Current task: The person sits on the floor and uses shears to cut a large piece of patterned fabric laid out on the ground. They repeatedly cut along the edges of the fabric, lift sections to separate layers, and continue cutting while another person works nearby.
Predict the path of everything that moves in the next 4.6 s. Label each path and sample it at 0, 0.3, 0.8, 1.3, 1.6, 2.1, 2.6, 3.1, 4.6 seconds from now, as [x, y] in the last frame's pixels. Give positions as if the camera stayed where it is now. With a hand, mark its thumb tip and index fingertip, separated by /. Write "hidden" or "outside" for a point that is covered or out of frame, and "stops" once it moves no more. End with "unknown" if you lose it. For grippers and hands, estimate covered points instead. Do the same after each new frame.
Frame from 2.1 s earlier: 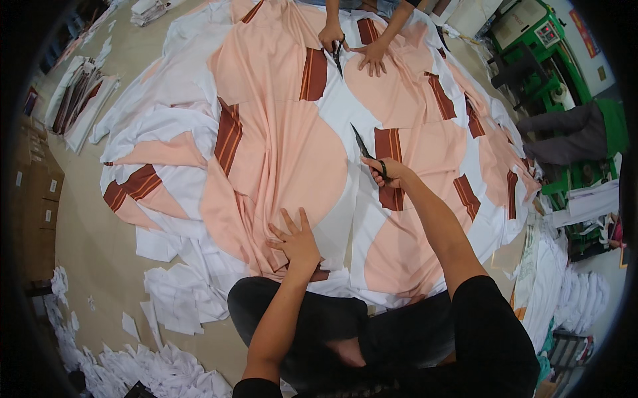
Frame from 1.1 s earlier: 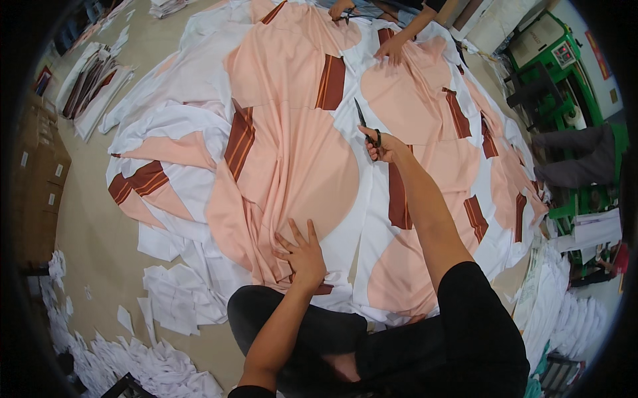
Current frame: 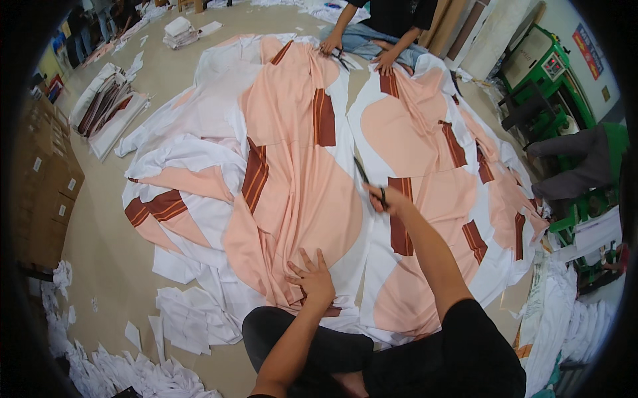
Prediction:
black-handled shears: [371, 186] [448, 273] [483, 333] [474, 335] [476, 337] [480, 341] stops
large peach and white patterned fabric: [434, 189] [434, 189] [434, 189] [434, 189] [434, 194] [426, 185] [401, 167] [385, 180] [427, 225]
peach and white fabric panel: [294, 184] [294, 184] [265, 170] [290, 151] [290, 151] [290, 151] hidden hidden hidden
left hand: [326, 281]/[318, 250] [338, 289]/[328, 269] [218, 177]/[208, 171] [260, 247]/[256, 238] [369, 312]/[356, 298] [210, 264]/[218, 246] [61, 277]/[61, 258] [323, 347]/[328, 344] [212, 251]/[189, 238]
right hand: [366, 186]/[376, 198] [445, 271]/[448, 286] [480, 322]/[474, 330] [459, 329]/[457, 335] [456, 332]/[462, 334] [464, 287]/[458, 292] [446, 283]/[425, 271] [402, 297]/[393, 294] [472, 312]/[472, 309]

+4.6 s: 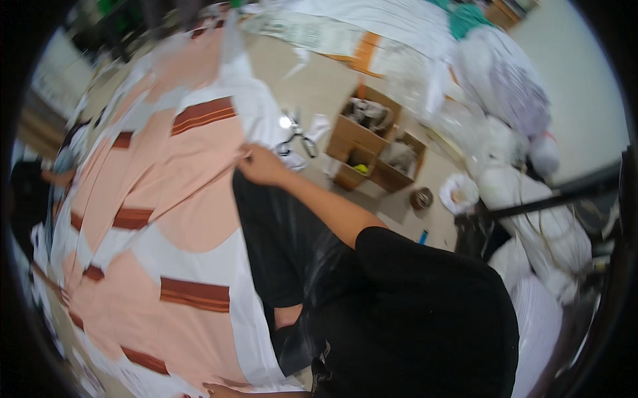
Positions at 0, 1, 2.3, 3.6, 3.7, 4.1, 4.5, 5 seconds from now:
large peach and white patterned fabric: [164, 204] [169, 195] [169, 195] [169, 245] [163, 242] [156, 244] [145, 224] [138, 210]
left hand: [202, 383]/[196, 396] [231, 324]/[221, 324] [229, 338]/[220, 341] [136, 291]/[124, 297] [127, 285]/[115, 289] [196, 319]/[175, 307] [213, 347]/[208, 347] [221, 302]/[212, 300]
right hand: [242, 161]/[246, 153] [415, 214]/[432, 204] [412, 203]/[436, 187] [150, 220]/[137, 203] [137, 219]/[127, 203] [203, 229]/[187, 227] [283, 121]/[286, 113] [292, 143]/[307, 139]

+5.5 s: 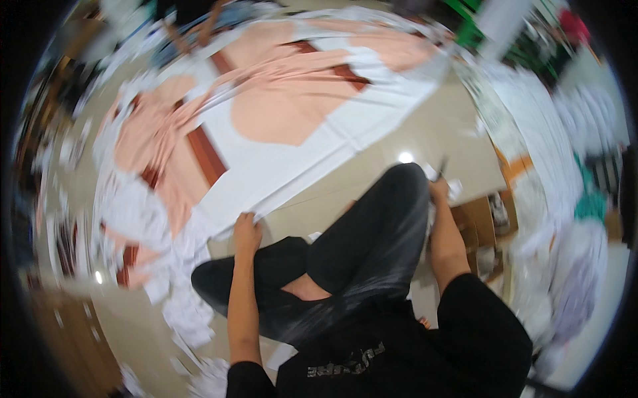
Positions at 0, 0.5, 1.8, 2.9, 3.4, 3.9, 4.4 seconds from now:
black-handled shears: [440, 175] [451, 140] [282, 222] [264, 198] [255, 191] [244, 179] [236, 162]
large peach and white patterned fabric: [269, 114] [257, 117] [249, 118] [252, 121] [249, 117] [253, 115] [244, 113]
left hand: [258, 223]/[253, 215] [277, 214]/[276, 209] [272, 206]/[270, 197] [276, 218]/[272, 210] stops
right hand: [428, 180]/[431, 182] [444, 141]/[449, 145] [291, 216]/[304, 224] [277, 200]/[289, 211] [264, 189]/[279, 197] [254, 176]/[268, 182] [244, 160]/[257, 165]

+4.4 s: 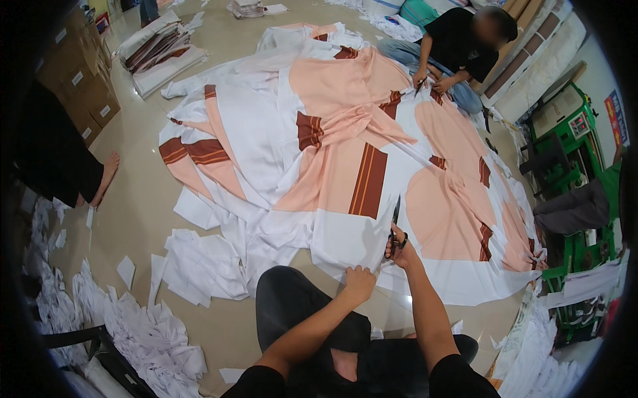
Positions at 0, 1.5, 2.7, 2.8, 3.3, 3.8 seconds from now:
black-handled shears: [395, 227] [405, 177] [429, 282] [432, 284] [410, 261] [410, 209]
large peach and white patterned fabric: [414, 184] [414, 183] [445, 196] [451, 199] [458, 213] [458, 213]
peach and white fabric panel: hidden [337, 150] [351, 157] [351, 157] [348, 161] [348, 161]
left hand: [364, 286]/[366, 281] [356, 289]/[358, 285] [332, 275]/[315, 248] [332, 276]/[316, 252] [343, 264]/[336, 220] [342, 277]/[330, 226]
right hand: [391, 225]/[393, 239] [397, 172]/[395, 187] [409, 279]/[419, 285] [413, 280]/[422, 288] [398, 252]/[386, 269] [397, 200]/[387, 216]

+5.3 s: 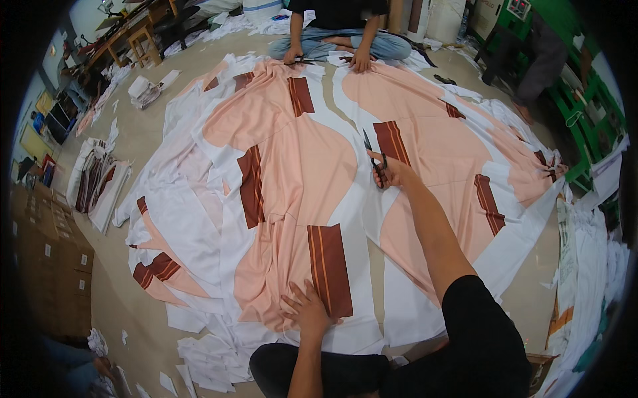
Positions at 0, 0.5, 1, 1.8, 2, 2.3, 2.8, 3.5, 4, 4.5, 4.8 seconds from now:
black-handled shears: [374, 159] [387, 181] [520, 275] [513, 319] [516, 320] stops
large peach and white patterned fabric: [439, 174] [439, 174] [439, 174] [439, 174] [447, 174] [448, 164] [381, 154] [355, 163] [361, 175] [361, 220] [361, 220]
left hand: [342, 322]/[304, 283] [342, 316]/[306, 280] [316, 284]/[315, 280] [376, 286]/[354, 274] [416, 311]/[404, 301] [394, 298]/[386, 294] [155, 348]/[148, 339] [301, 293]/[311, 278] [139, 298]/[145, 284] [169, 332]/[158, 343] [295, 238]/[273, 213]
right hand: [368, 153]/[377, 169] [379, 185]/[397, 199] [509, 277]/[512, 289] [501, 316]/[501, 321] [509, 310]/[511, 313] [456, 326]/[445, 322] [480, 227]/[468, 221] [432, 286]/[417, 278] [537, 221]/[532, 214] [514, 270]/[519, 270] [452, 238]/[460, 217]

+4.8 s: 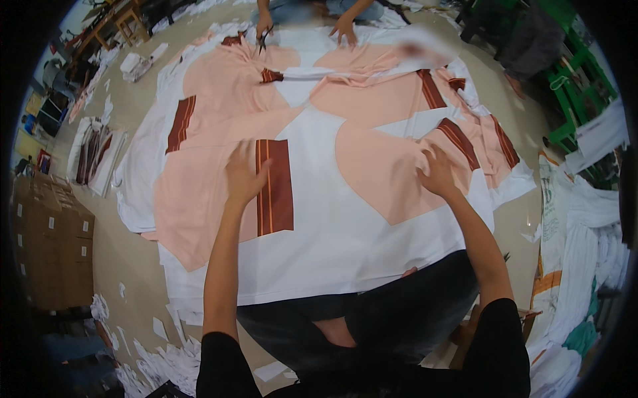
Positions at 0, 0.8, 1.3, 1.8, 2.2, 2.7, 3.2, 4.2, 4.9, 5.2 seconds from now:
black-handled shears: [505, 258] [505, 258] [505, 258] [505, 258] [505, 258] [494, 269] [487, 267] [346, 298] [336, 268] [333, 257]
large peach and white patterned fabric: [334, 159] [331, 156] [324, 159] [336, 143] [359, 131] [356, 136] [357, 134] [343, 134] [328, 137] [322, 132]
small white fabric scrap: hidden hidden hidden hidden [527, 325] [527, 325] [496, 306] [318, 376] [270, 373] [263, 365]
left hand: [265, 164]/[246, 143] [286, 109]/[268, 95] [270, 239]/[253, 204] [267, 257]/[258, 234] [261, 241]/[253, 232] [312, 235]/[307, 230] [317, 248]/[317, 239] [319, 239]/[317, 235] [318, 250]/[320, 241] [320, 247]/[324, 237]
right hand: [417, 171]/[424, 151] [358, 102]/[369, 92] [385, 201]/[384, 174] [452, 231]/[457, 224] [470, 270]/[479, 268] [478, 263]/[480, 266] [487, 257]/[483, 260] [353, 280]/[345, 302] [343, 260]/[344, 279] [333, 254]/[341, 268]

